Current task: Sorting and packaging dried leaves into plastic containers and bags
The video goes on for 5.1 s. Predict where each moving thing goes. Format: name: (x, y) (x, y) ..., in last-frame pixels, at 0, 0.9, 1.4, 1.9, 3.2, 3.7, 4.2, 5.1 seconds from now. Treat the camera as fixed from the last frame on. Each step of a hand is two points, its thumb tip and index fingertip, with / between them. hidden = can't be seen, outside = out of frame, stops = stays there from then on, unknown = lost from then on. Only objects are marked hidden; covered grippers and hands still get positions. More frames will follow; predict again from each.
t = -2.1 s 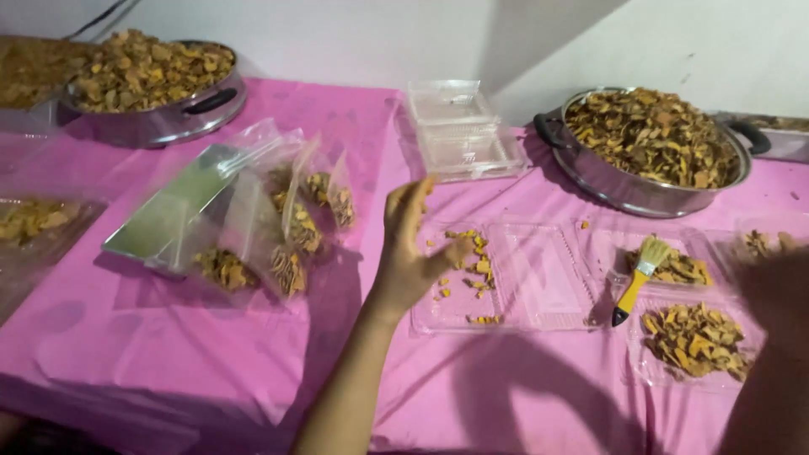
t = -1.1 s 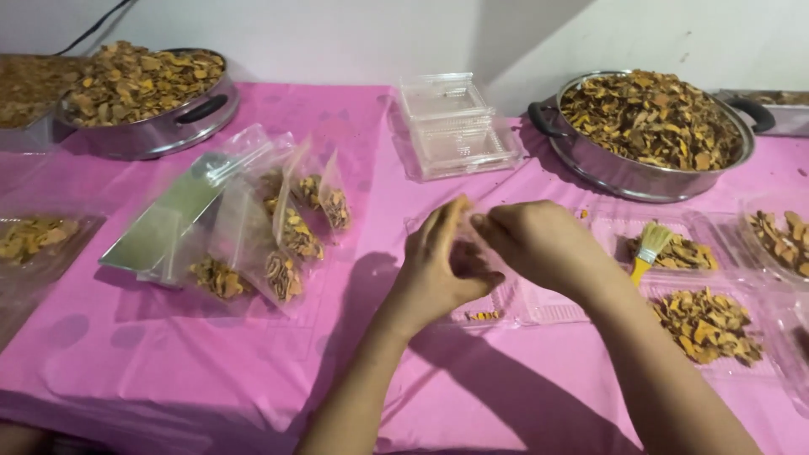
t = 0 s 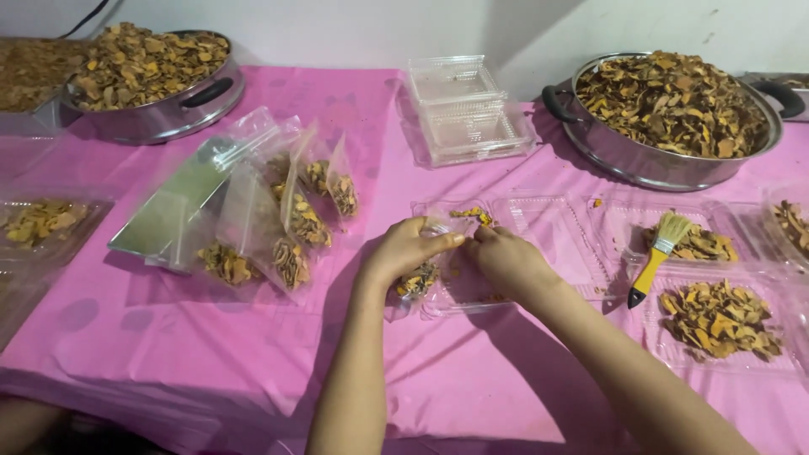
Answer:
small clear zip bag of dried leaves: (420, 268) (416, 255) (415, 252) (413, 252) (417, 264) stops
left hand: (465, 246)/(449, 240) (443, 214)/(437, 231) (435, 204)/(431, 219) (435, 203)/(430, 218) (451, 222)/(442, 233) (448, 223)/(439, 238) (449, 223)/(437, 239) (451, 218)/(441, 229)
right hand: (487, 254)/(479, 253) (461, 227)/(456, 209) (447, 253)/(442, 220) (448, 243)/(435, 219) (498, 242)/(491, 232) (488, 292)/(491, 269) (490, 258)/(497, 257) (457, 283)/(441, 250)

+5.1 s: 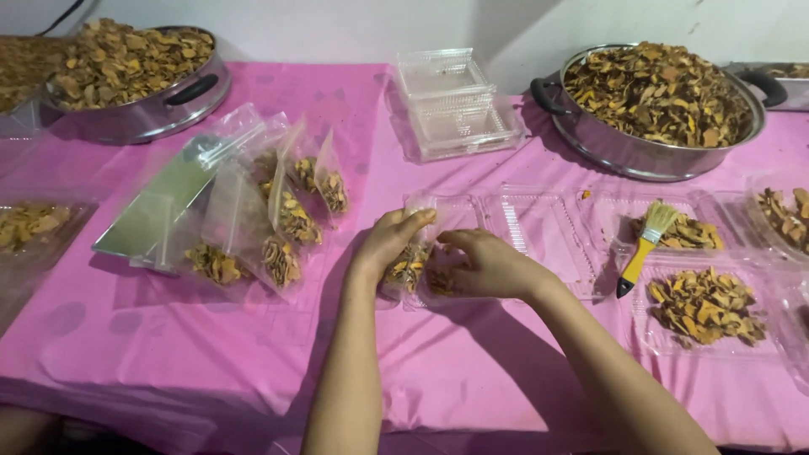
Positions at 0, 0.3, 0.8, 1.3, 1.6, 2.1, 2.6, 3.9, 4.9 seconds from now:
small clear zip bag of dried leaves: (408, 258) (410, 260) (414, 259) (445, 249) (443, 246) (418, 266) (417, 260) stops
left hand: (443, 210)/(434, 221) (448, 212)/(435, 221) (447, 232)/(435, 210) (463, 280)/(452, 214) (462, 270)/(453, 209) (454, 235)/(451, 225) (453, 222)/(448, 226) (454, 224)/(446, 222) (451, 219)/(442, 219)
right hand: (450, 275)/(434, 243) (434, 298)/(436, 260) (456, 276)/(448, 270) (464, 235)/(453, 219) (481, 216)/(459, 201) (467, 294)/(461, 279) (444, 285)/(441, 279) (446, 292)/(440, 267) (461, 289)/(463, 286)

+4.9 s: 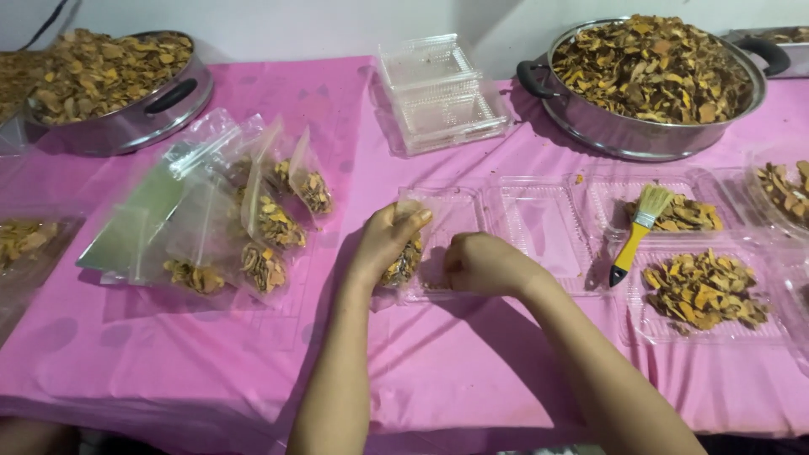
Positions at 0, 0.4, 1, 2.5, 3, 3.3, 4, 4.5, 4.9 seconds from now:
clear clamshell container, nearly empty: (493, 238) (493, 238) (493, 238) (493, 238) (493, 238) (493, 238) (474, 231) (473, 217) (473, 217)
left hand: (431, 215)/(424, 215) (438, 217)/(431, 215) (442, 213)/(428, 218) (444, 261)/(448, 216) (453, 247)/(443, 229) (448, 239)/(435, 232) (444, 229)/(429, 226) (455, 253)/(441, 220) (451, 248)/(435, 216)
right hand: (448, 285)/(450, 281) (435, 293)/(432, 280) (436, 285)/(452, 256) (448, 222)/(435, 213) (451, 280)/(459, 263) (477, 274)/(470, 277) (471, 274)/(472, 266) (466, 206)/(466, 199) (474, 222)/(477, 219)

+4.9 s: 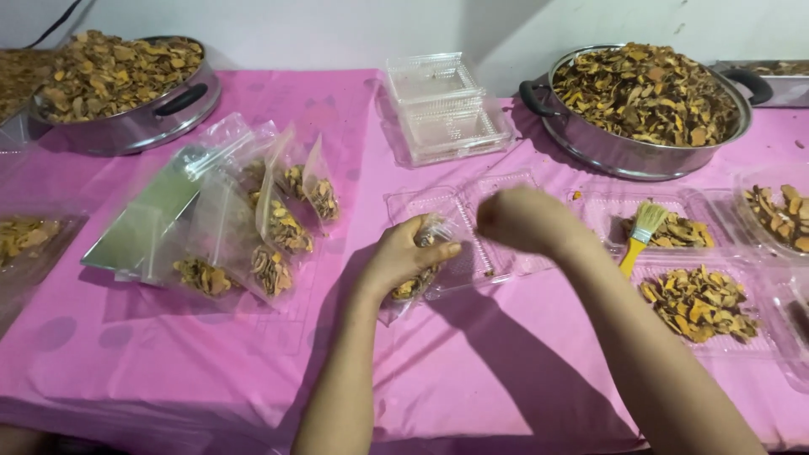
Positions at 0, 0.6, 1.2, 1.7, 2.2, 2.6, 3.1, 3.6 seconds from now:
small clear zip bag of dried leaves: (418, 265) (417, 264) (437, 236) (484, 301) (513, 373) (527, 367) (524, 382) (509, 393)
left hand: (459, 256)/(442, 226) (458, 251)/(442, 226) (474, 260)/(426, 184) (496, 277)/(494, 263) (530, 346)/(522, 346) (518, 344)/(524, 329) (528, 353)/(514, 362) (491, 385)/(485, 392)
right hand: (479, 232)/(482, 230) (478, 253)/(481, 256) (446, 226)/(462, 205) (512, 280)/(507, 266) (542, 352)/(560, 368) (554, 336)/(546, 332) (539, 359)/(531, 362) (530, 381)/(520, 380)

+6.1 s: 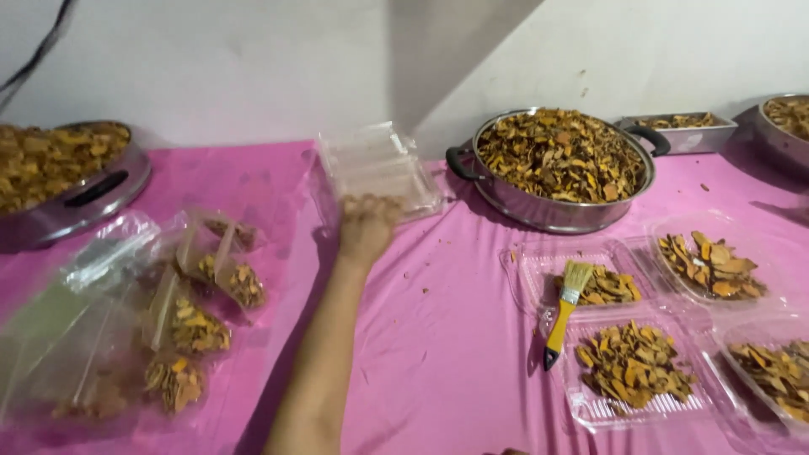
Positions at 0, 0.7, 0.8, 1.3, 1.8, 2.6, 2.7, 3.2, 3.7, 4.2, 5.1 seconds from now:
clear clamshell container with two piles of dried leaves: (609, 324) (608, 341) (608, 344) (519, 371) (434, 358) (433, 386) (430, 381) (433, 369) (444, 375) (444, 373) (444, 365)
yellow-handled paintbrush: (565, 312) (565, 312) (565, 312) (565, 312) (404, 380) (480, 292) (453, 300) (441, 325) (453, 311) (441, 319) (421, 325)
left hand: (393, 221)/(401, 207) (520, 316)/(504, 338) (503, 315)/(499, 324) (450, 326)/(462, 312) (361, 339)/(375, 327) (362, 380)/(367, 352) (357, 334)/(346, 308) (363, 329)/(354, 301) (369, 334)/(353, 305) (370, 328)/(357, 305) (367, 322)/(361, 297)

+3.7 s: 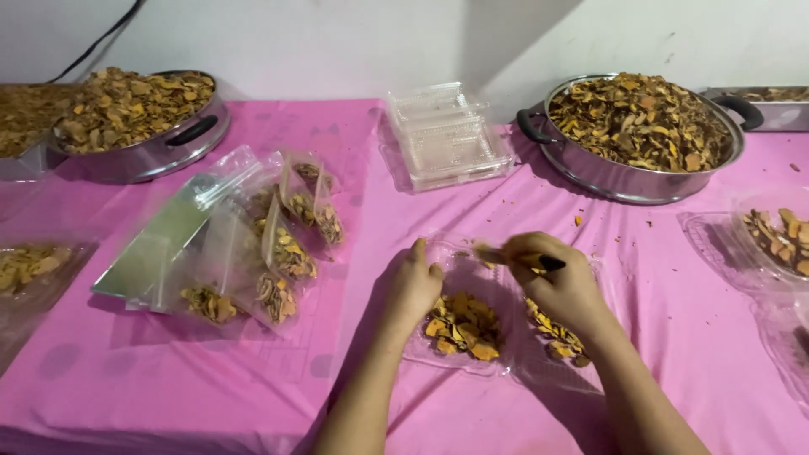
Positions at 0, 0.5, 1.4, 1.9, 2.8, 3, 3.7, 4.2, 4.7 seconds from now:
clear clamshell container with two piles of dried leaves: (508, 313) (508, 312) (508, 305) (511, 302) (501, 310) (503, 312) (502, 309) (499, 309) (501, 292)
yellow-handled paintbrush: (518, 258) (507, 266) (489, 268) (502, 269) (599, 310) (599, 276) (621, 271) (612, 279) (674, 263)
left hand: (440, 269)/(423, 245) (440, 264)/(426, 245) (437, 260)/(430, 238) (435, 257)/(434, 230) (429, 263)/(416, 235) (431, 266)/(419, 238) (429, 265)/(416, 238) (428, 267)/(416, 240) (422, 262)/(409, 228)
right hand: (508, 271)/(498, 257) (496, 273)/(486, 256) (476, 280)/(464, 271) (484, 278)/(479, 271) (596, 318)/(579, 313) (591, 287)/(581, 281) (606, 283)/(596, 277) (607, 289)/(595, 277) (657, 265)/(655, 260)

